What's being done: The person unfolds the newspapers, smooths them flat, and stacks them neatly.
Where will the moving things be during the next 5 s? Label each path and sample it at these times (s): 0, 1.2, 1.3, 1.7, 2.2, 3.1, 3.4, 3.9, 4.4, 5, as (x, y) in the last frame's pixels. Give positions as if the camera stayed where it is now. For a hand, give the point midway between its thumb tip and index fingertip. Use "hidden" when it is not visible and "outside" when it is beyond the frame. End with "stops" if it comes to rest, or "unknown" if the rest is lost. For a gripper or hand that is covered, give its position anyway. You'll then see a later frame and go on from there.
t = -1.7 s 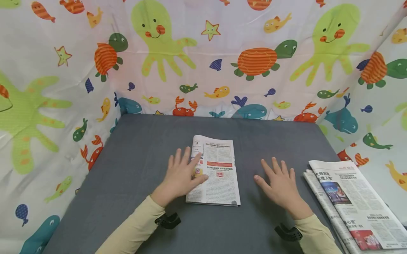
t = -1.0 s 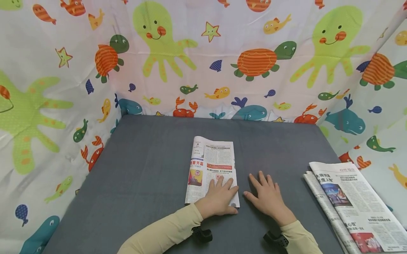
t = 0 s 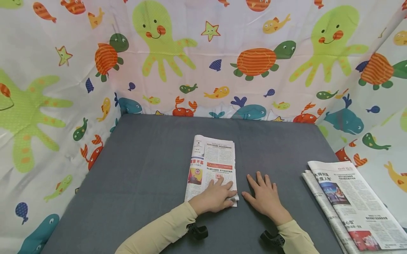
newspaper with orange-red full-page feature: (212, 169) (210, 168) (206, 168) (190, 168) (188, 168) (188, 167) (188, 167) (189, 166) (203, 162) (216, 163)
left hand: (237, 196) (192, 156) (181, 155) (149, 168) (151, 187) (160, 179) (189, 180) (194, 179) (206, 162) (219, 164)

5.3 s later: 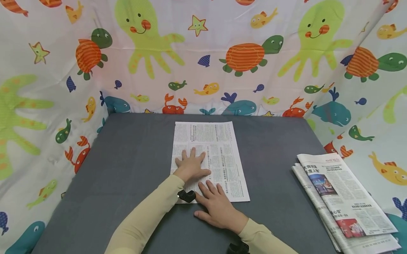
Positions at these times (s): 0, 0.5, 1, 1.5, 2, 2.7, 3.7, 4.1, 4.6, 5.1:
newspaper with orange-red full-page feature: (207, 159) (206, 160) (206, 160) (206, 160) (206, 161) (178, 157) (170, 159) (170, 159) (170, 159) (166, 165)
left hand: (209, 161) (209, 162) (250, 182) (247, 181) (230, 152) (124, 159) (150, 161) (185, 169) (185, 170) (188, 169)
right hand: (196, 201) (234, 174) (247, 173) (247, 174) (243, 173) unknown

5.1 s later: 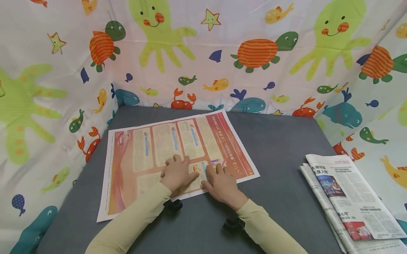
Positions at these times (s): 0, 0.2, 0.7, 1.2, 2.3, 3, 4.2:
newspaper with orange-red full-page feature: (173, 159) (176, 161) (184, 172) (201, 164) (203, 162) (201, 162) (200, 163)
left hand: (195, 164) (196, 168) (200, 179) (215, 162) (217, 158) (153, 158) (144, 154)
right hand: (207, 173) (207, 173) (223, 164) (218, 162) unknown

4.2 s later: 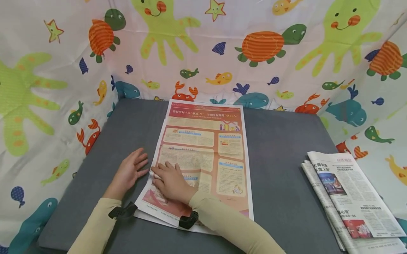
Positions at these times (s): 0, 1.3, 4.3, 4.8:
newspaper with orange-red full-page feature: (201, 159) (203, 160) (211, 160) (211, 160)
left hand: (144, 149) (142, 153) (134, 143) (186, 149)
right hand: (154, 173) (170, 149) (320, 153) (226, 158)

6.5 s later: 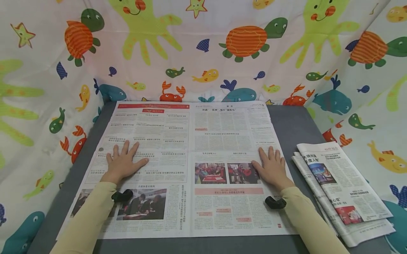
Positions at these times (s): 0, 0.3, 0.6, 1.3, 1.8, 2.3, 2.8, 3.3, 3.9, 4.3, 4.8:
folded newspaper with blue photo and portrait: (340, 180) (340, 180) (340, 180) (340, 180) (340, 180) (339, 180) (344, 181) (307, 164) (197, 137) (198, 153) (201, 152)
right hand: (258, 154) (256, 153) (242, 146) (216, 154) (252, 151) (315, 162) (319, 166) (292, 151) (221, 121) (217, 138) (220, 138)

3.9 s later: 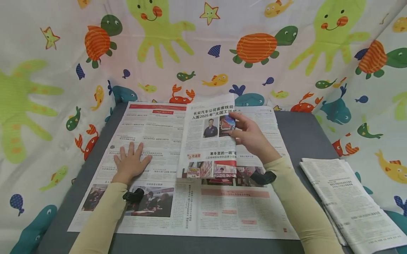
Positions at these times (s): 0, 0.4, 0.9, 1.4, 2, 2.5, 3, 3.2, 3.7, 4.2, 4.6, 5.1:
folded newspaper with blue photo and portrait: (209, 138) (207, 155) (209, 154) (207, 152) (208, 153) (208, 153) (208, 153) (208, 153) (208, 153) (208, 153) (209, 152) (221, 150)
right hand: (230, 124) (225, 141) (227, 141) (227, 141) (234, 138) (196, 157) (188, 167) (189, 168) (188, 167) (188, 169) (190, 164) (240, 142)

